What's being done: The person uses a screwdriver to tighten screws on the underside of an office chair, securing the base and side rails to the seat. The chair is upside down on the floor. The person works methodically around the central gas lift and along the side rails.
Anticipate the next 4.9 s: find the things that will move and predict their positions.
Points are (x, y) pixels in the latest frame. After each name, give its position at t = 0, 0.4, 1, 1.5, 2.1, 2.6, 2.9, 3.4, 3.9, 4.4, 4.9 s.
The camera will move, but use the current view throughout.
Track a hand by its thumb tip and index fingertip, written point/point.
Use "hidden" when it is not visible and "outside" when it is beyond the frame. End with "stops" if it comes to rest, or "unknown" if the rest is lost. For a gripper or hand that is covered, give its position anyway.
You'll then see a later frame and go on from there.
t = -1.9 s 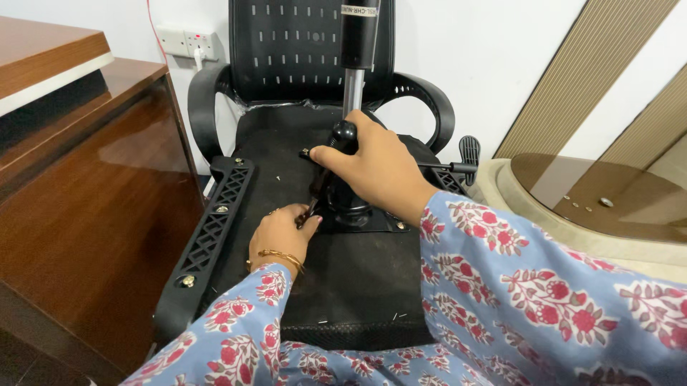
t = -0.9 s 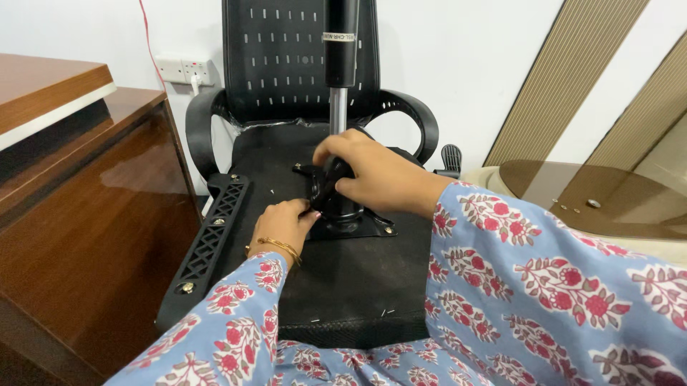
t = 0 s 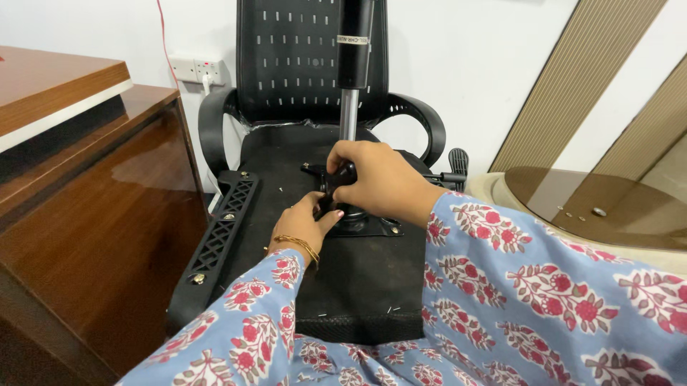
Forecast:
black-handled screwdriver: (333, 189) (335, 191) (335, 192) (335, 192) (342, 190) (337, 196) (334, 194) (333, 177) (325, 178) (322, 174) (321, 174)
left hand: (339, 214)/(322, 201) (320, 242)/(304, 226) (324, 244)/(303, 219) (324, 244)/(304, 220) (319, 246)/(299, 218) (319, 250)/(305, 219) (324, 233)/(312, 214) (319, 211)/(317, 207) (323, 207)/(310, 206) (327, 204)/(310, 196) (322, 202)/(312, 195)
right hand: (338, 196)/(337, 171) (344, 189)/(345, 170) (340, 190)/(341, 169) (345, 189)/(349, 171) (357, 175)/(363, 160) (351, 177)/(356, 165) (339, 182)/(346, 165) (348, 167)/(349, 143) (317, 163)/(336, 134) (330, 155)/(335, 132) (327, 154)/(327, 116)

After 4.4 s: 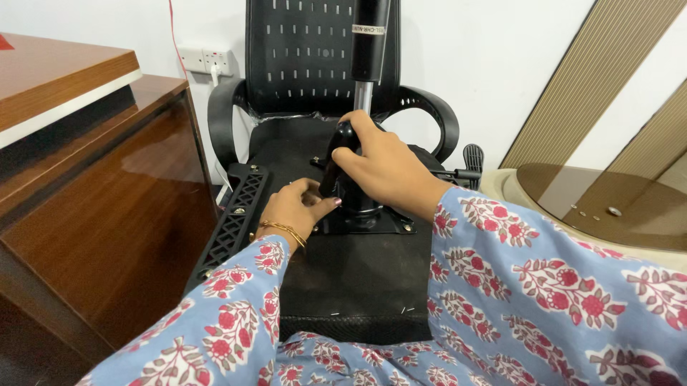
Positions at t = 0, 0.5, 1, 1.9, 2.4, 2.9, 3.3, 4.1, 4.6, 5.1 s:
black-handled screwdriver: (332, 172) (331, 171) (336, 167) (348, 176) (344, 186) (341, 189) (339, 187) (349, 183) (360, 189) (360, 192)
left hand: (336, 202)/(318, 193) (330, 200)/(320, 192) (340, 194)/(318, 179) (343, 241)/(306, 214) (344, 243)/(307, 208) (340, 243)/(307, 211) (335, 244)/(304, 213) (328, 255)/(302, 212) stops
right hand: (341, 152)/(346, 128) (339, 151)/(339, 112) (338, 146)/(352, 115) (352, 158)/(368, 132) (339, 156)/(367, 152) (338, 168)/(356, 146) (344, 169)/(359, 143) (359, 162)/(375, 143) (374, 166)/(393, 154) (376, 166)/(392, 156)

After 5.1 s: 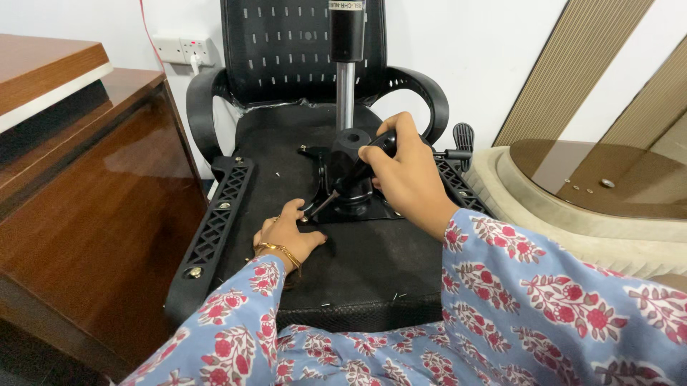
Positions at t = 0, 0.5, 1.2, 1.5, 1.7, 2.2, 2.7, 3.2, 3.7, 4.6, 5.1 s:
black-handled screwdriver: (350, 178) (343, 176) (334, 172) (323, 170) (322, 167) (314, 146) (309, 155) (315, 151) (316, 155) (321, 152) (322, 154)
left hand: (322, 238)/(298, 202) (320, 237)/(297, 202) (320, 238)/(299, 204) (324, 214)/(303, 186) (328, 190)/(310, 171) (324, 169)/(310, 159) (325, 172)/(308, 148) (332, 165)/(309, 142) (332, 174)/(310, 149) (330, 170)/(309, 145) (336, 171)/(310, 148)
right hand: (365, 150)/(382, 138) (359, 145)/(376, 130) (345, 144)/(359, 125) (322, 137)/(342, 113) (313, 140)/(343, 118) (320, 133)/(313, 93) (302, 139)/(317, 96) (305, 132)/(318, 102) (309, 144)/(308, 106) (309, 140)/(335, 100) (313, 136)/(331, 109)

